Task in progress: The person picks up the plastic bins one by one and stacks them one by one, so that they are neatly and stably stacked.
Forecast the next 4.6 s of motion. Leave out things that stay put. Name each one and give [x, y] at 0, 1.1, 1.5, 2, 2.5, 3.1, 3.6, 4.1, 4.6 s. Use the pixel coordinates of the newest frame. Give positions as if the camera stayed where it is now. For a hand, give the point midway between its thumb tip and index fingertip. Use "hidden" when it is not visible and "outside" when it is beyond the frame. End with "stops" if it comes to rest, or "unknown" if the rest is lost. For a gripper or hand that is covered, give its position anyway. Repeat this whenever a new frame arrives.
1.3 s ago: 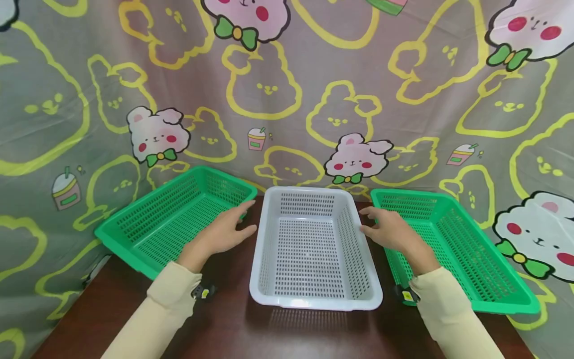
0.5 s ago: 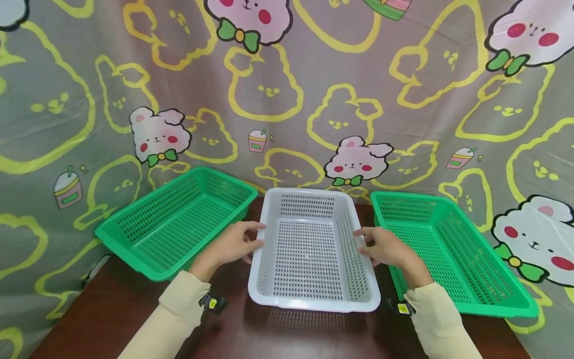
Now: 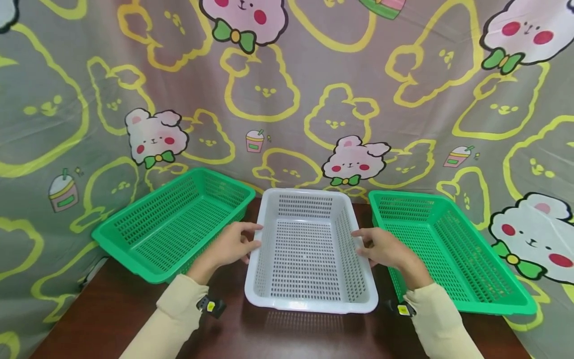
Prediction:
white perforated plastic bin: [308, 253] [306, 237] stops
left hand: [261, 236] [260, 223] [263, 224] [263, 224] [263, 227] [250, 226] [208, 212] [157, 207] [143, 201]
right hand: [353, 244] [350, 228] [353, 229] [352, 232] [352, 232] [350, 226] [327, 218] [265, 222] [222, 228]

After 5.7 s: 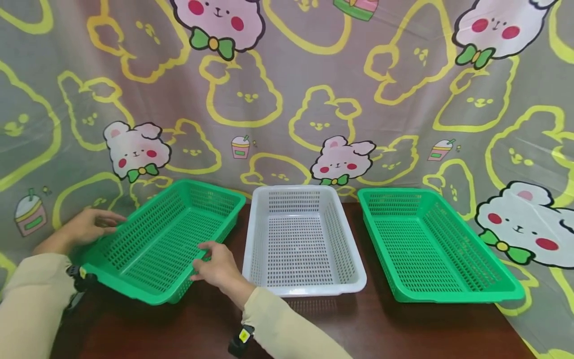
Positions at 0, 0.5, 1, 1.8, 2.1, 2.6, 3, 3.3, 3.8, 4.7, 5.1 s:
green perforated plastic bin: [166, 241] [168, 242] [168, 242] [171, 239] [177, 232] [185, 225] [190, 220] [195, 217] [211, 216] [249, 218] [261, 217]
left hand: [116, 226] [114, 233] [103, 247] [101, 250] [107, 243] [117, 234] [121, 230] [124, 227] [145, 228] [183, 233] [199, 232]
right hand: [192, 254] [202, 252] [212, 244] [226, 237] [232, 232] [243, 225] [251, 219] [256, 214] [274, 213] [314, 218] [325, 216]

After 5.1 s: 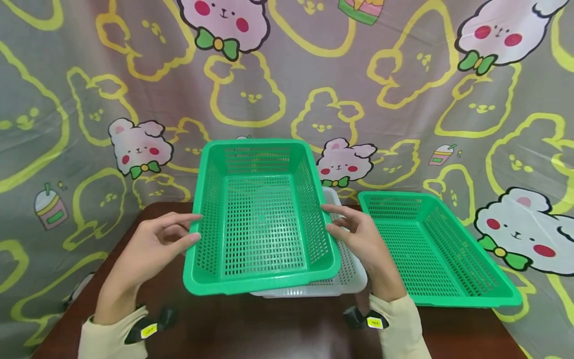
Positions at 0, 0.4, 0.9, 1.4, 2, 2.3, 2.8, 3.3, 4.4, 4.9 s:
green perforated plastic bin: [261, 216] [265, 216] [273, 213] [279, 214] [289, 217] [292, 218] [295, 222] [297, 226] [300, 234] [300, 237]
left hand: [200, 229] [206, 230] [215, 227] [223, 227] [236, 228] [241, 229] [245, 233] [248, 236] [253, 243] [255, 245]
right hand: [325, 217] [327, 217] [335, 214] [341, 213] [350, 213] [351, 215] [351, 221] [349, 226] [349, 234] [349, 237]

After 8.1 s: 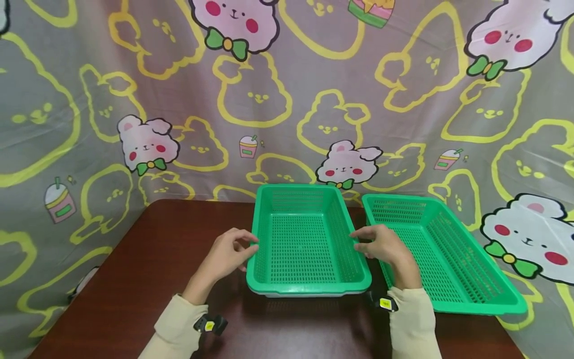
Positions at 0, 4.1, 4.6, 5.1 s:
green perforated plastic bin: [428, 253] [433, 236] [423, 221] [413, 210]
left hand: [257, 246] [391, 233] [378, 219] [369, 208]

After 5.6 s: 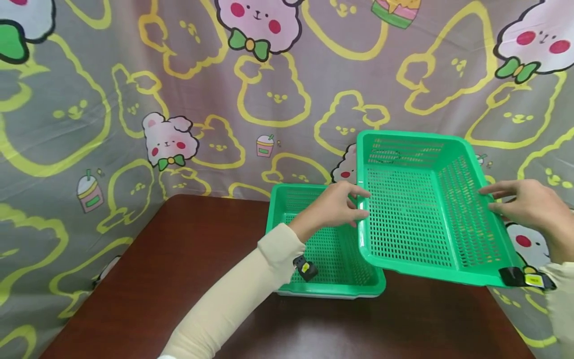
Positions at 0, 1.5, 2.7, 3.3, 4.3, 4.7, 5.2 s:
green perforated plastic bin: [421, 206] [378, 194] [352, 205] [343, 209] [329, 217] [327, 220] [325, 225]
left hand: [372, 207] [329, 195] [300, 206] [291, 211] [275, 217] [273, 220] [273, 225]
right hand: [494, 199] [439, 186] [407, 192] [397, 196] [377, 203] [375, 207] [373, 211]

